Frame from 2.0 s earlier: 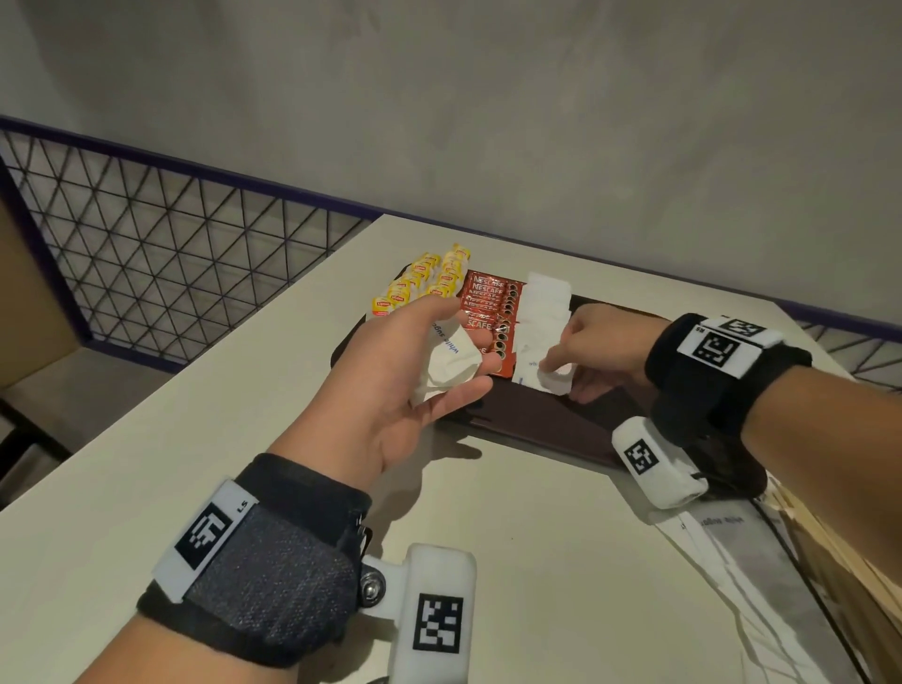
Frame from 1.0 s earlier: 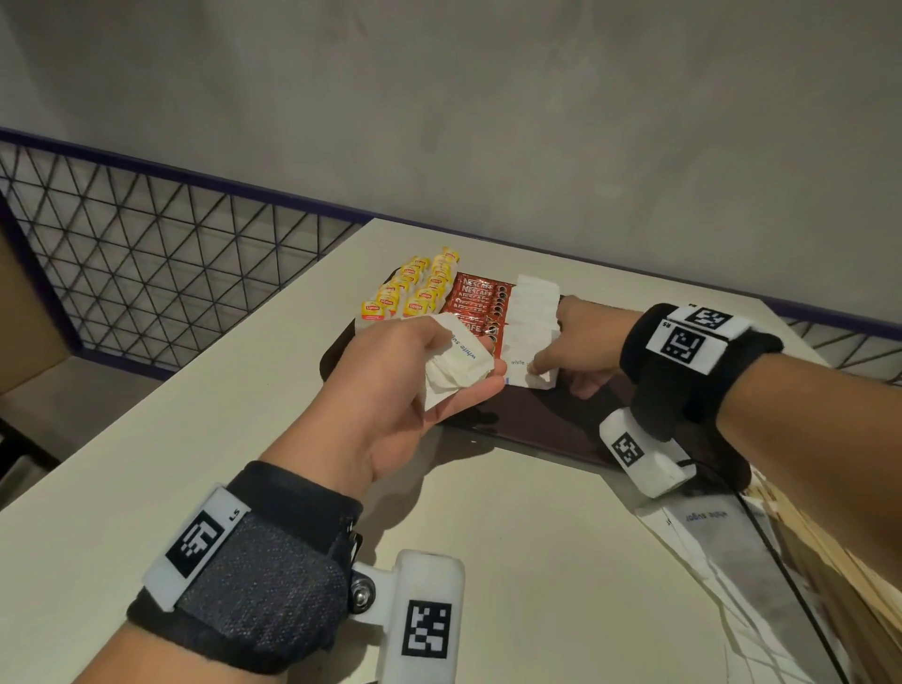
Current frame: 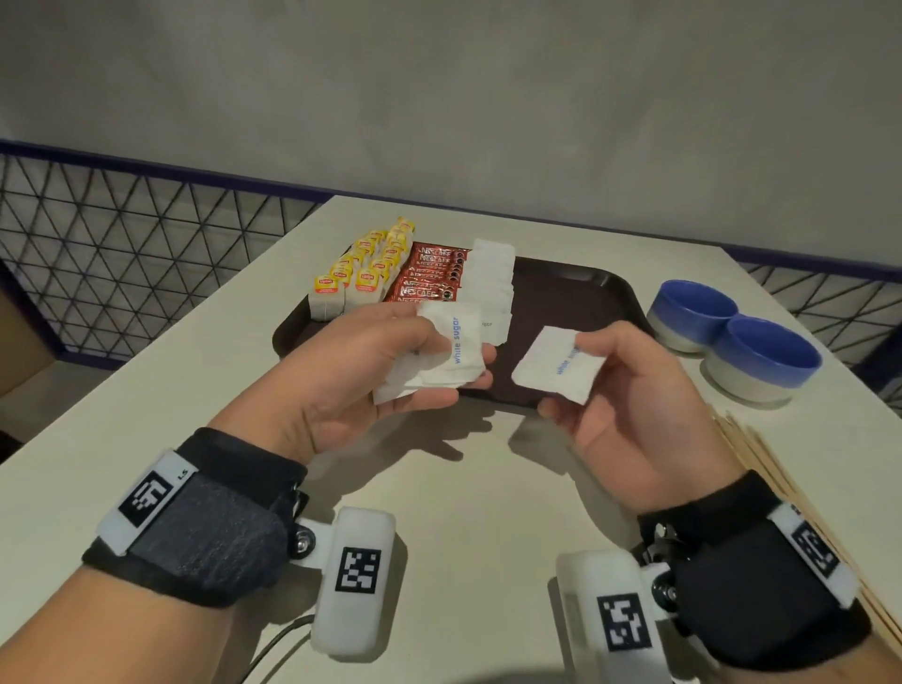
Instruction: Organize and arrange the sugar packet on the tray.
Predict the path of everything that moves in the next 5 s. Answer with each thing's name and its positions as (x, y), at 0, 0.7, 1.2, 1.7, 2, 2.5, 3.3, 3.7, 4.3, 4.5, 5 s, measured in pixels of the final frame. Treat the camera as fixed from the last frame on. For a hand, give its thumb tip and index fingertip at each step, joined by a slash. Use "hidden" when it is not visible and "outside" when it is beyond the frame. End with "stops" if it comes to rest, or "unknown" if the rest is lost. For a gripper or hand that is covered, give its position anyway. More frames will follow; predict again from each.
small bunch of white sugar packets: (440, 350) (416, 372) (439, 390) (427, 368) (426, 369) (391, 336) (402, 341) (411, 335) (422, 354) (423, 361) (510, 350)
white sugar packet: (558, 364) (477, 350) (498, 362) (502, 362) (510, 348) (558, 237) (534, 261) stops
left hand: (446, 350)/(472, 318) (480, 333)/(474, 342) (493, 346)/(509, 361) (475, 324)/(476, 338) (468, 315)/(481, 324) (413, 273)/(420, 275) (425, 289)/(438, 286) (407, 330)/(429, 273) (411, 365)/(471, 306) (432, 298)/(480, 307) (474, 318)/(502, 338)
right hand: (571, 345)/(551, 340) (508, 389)/(490, 353) (508, 367)/(520, 350) (516, 356)/(510, 357) (529, 355)/(512, 357) (573, 232)/(575, 233) (543, 280)/(561, 266) (543, 266)/(556, 245) (419, 359)/(411, 343) (416, 375)/(406, 349) (493, 358)/(514, 337)

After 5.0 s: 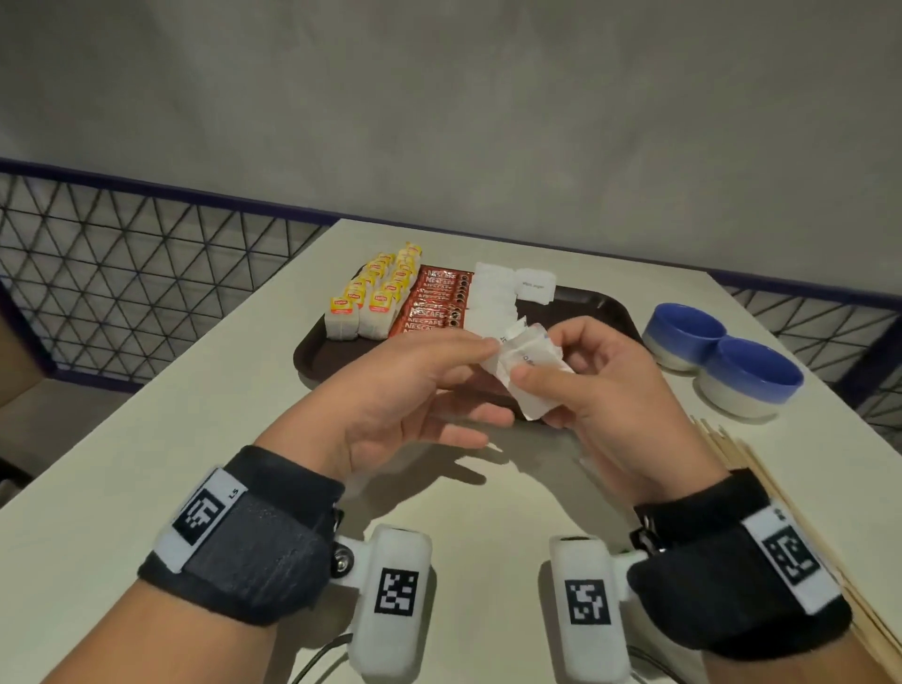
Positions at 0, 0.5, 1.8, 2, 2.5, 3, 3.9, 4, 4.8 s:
small bunch of white sugar packets: (528, 368) (534, 363) (526, 357) (533, 371) (575, 270) (543, 295) stops
large bunch of white sugar packets: (642, 480) (642, 480) (642, 480) (642, 480) (642, 480) (642, 480) (642, 480) (642, 480) (648, 561)
left hand: (497, 339)/(520, 357) (505, 306)/(530, 362) (497, 355)/(504, 346) (502, 370)/(512, 353) (451, 323)/(466, 315) (452, 323)/(465, 317) (455, 325)/(468, 316) (466, 326)/(481, 321) (619, 577)/(600, 455)
right hand: (513, 375)/(532, 356) (540, 380)/(533, 364) (533, 363)/(538, 350) (540, 379)/(536, 357) (588, 276)/(583, 267) (552, 298)/(547, 283) (545, 302)/(563, 294) (570, 359)/(571, 344) (663, 588)/(601, 512)

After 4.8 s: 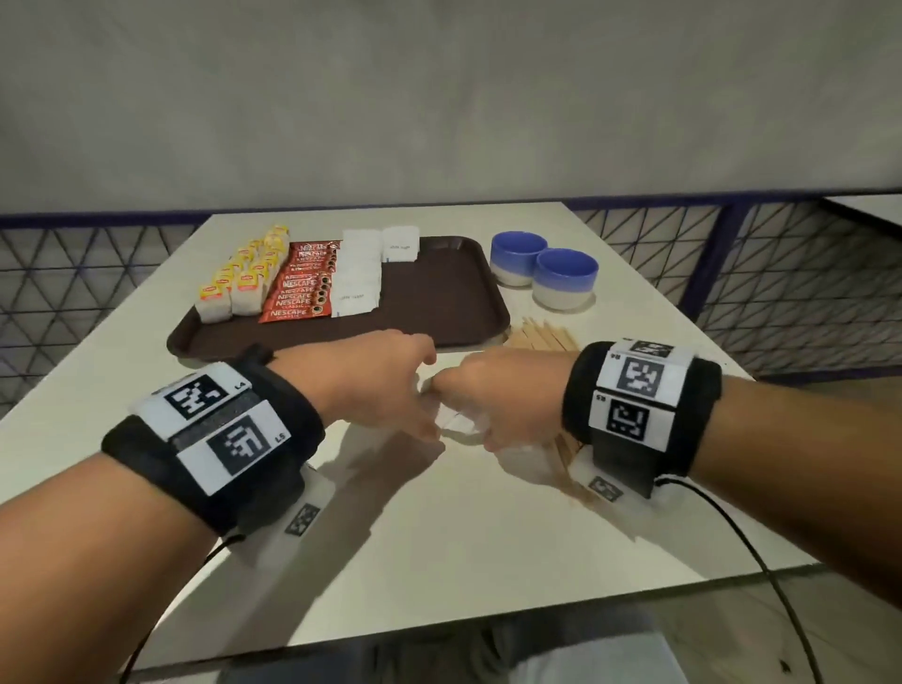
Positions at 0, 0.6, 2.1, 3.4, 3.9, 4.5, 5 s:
large bunch of white sugar packets: (457, 419) (496, 424) (447, 405) (296, 300) (300, 303) (308, 333) (290, 324)
white sugar packet: hidden hidden hidden (358, 293) (394, 299) (354, 315) (364, 314)
left hand: (443, 437)/(433, 359) (512, 482)/(464, 368) (447, 447)/(453, 403) (321, 279)/(327, 248) (311, 302)/(331, 264) (336, 337)/(342, 284) (305, 308)/(320, 268)
right hand: (480, 438)/(434, 399) (523, 458)/(501, 400) (461, 398)/(441, 388) (352, 307)/(346, 297) (394, 300)/(391, 297) (348, 312)/(338, 309) (368, 310)/(366, 304)

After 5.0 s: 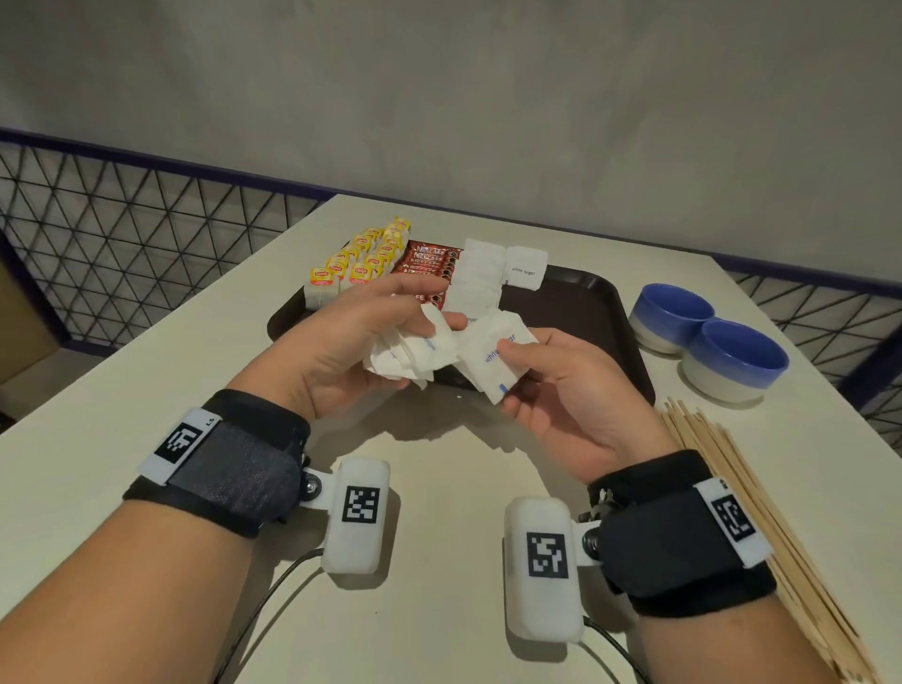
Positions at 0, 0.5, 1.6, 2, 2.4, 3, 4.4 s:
large bunch of white sugar packets: (411, 350) (419, 360) (431, 340) (431, 342) (433, 341) (421, 334) (416, 346)
white sugar packet: (492, 354) (502, 331) (547, 258) (525, 278) (521, 277) hidden (508, 274)
left hand: (427, 330)/(454, 287) (466, 299)/(472, 329) (436, 323)/(445, 302) (441, 321)/(452, 303) (446, 321)/(434, 291) (427, 321)/(432, 281) (457, 318)/(457, 298)
right hand: (499, 350)/(496, 341) (504, 332)/(494, 323) (554, 254)/(550, 252) (519, 291)/(542, 267) (524, 295)/(541, 282) (413, 288)/(426, 309) (495, 346)/(496, 323)

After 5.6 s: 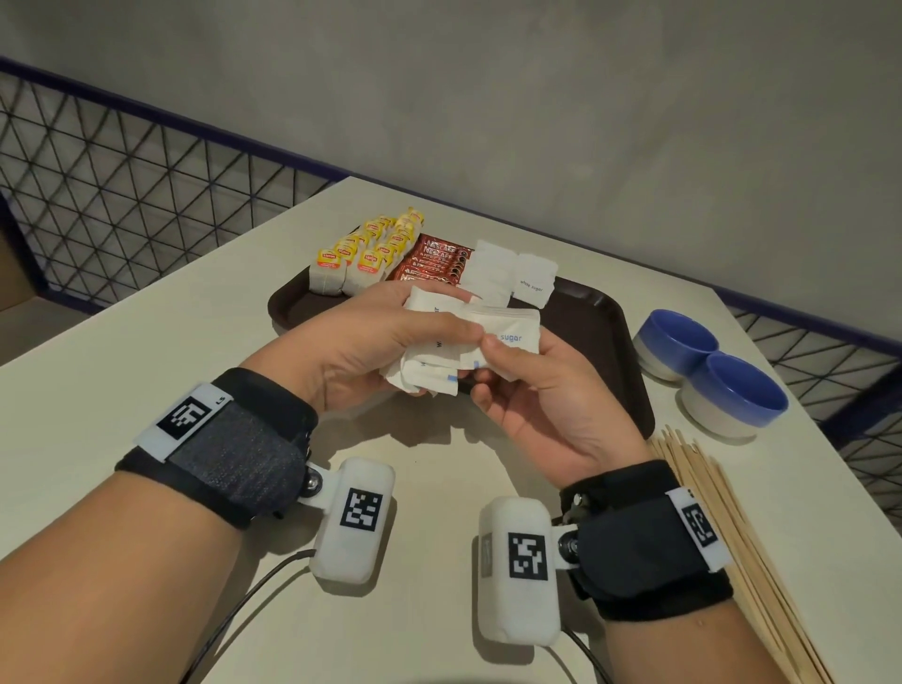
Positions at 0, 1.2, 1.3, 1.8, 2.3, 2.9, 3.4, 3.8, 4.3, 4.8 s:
large bunch of white sugar packets: (430, 353) (423, 331) (421, 329) (414, 318) (414, 321) (433, 321) (439, 351) (425, 348) (434, 343) (423, 347)
white sugar packet: (505, 333) (497, 316) (524, 278) (535, 293) stops
white sugar packet: hidden hidden hidden hidden hidden hidden (486, 362) (507, 353) (511, 345) (492, 361)
left hand: (481, 339)/(483, 305) (472, 299)/(466, 286) (456, 282)/(448, 284) (414, 299)/(424, 289) (423, 298)/(428, 285) (446, 306)/(427, 267) (466, 351)/(478, 309) (474, 326)/(469, 304) (494, 308)/(486, 300) (482, 319)/(482, 314)
right hand: (480, 346)/(473, 320) (508, 321)/(507, 314) (539, 287)/(538, 278) (547, 299)/(547, 292) (513, 305)/(552, 283) (526, 270)/(560, 253) (493, 351)/(476, 353) (500, 348)/(482, 329) (515, 336)/(499, 324) (493, 365)/(478, 345)

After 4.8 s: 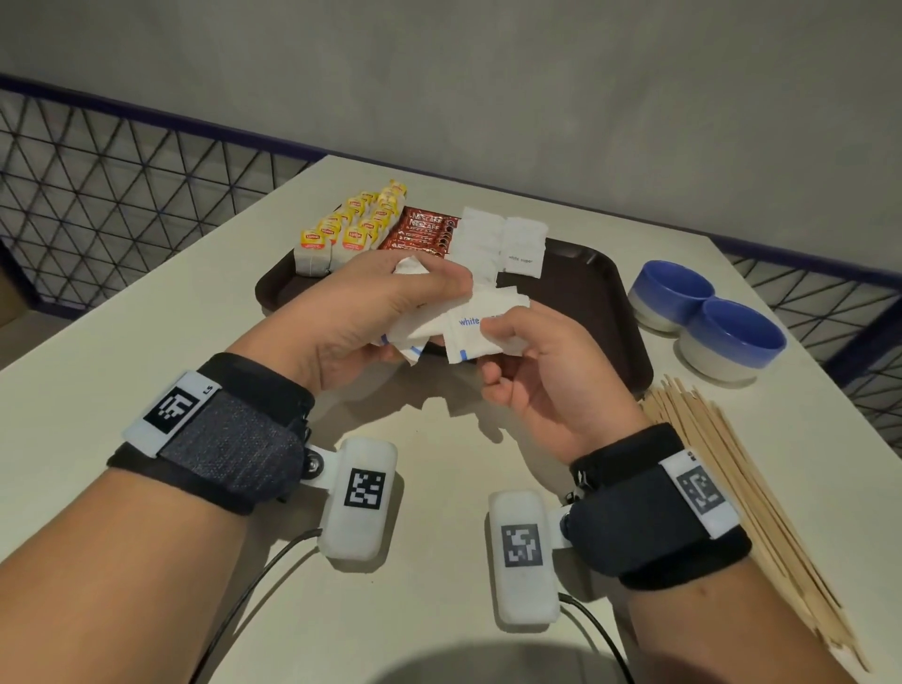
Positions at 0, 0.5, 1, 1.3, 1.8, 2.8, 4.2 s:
large bunch of white sugar packets: (413, 317) (415, 315) (416, 319) (412, 303) (422, 299) (429, 284) (417, 284)
white sugar packet: (483, 324) (490, 310) (494, 315) (569, 223) (536, 261) (517, 266) (516, 264)
left hand: (469, 282)/(470, 278) (475, 299)/(460, 282) (478, 298)/(464, 283) (442, 255)/(444, 264) (424, 289)/(422, 265) (434, 286)/(438, 258) (459, 279)/(446, 271)
right hand: (484, 328)/(468, 310) (484, 327)/(476, 305) (500, 321)/(496, 327) (575, 239)/(566, 241) (553, 272)/(553, 261) (514, 274)/(541, 244) (482, 320)/(473, 326)

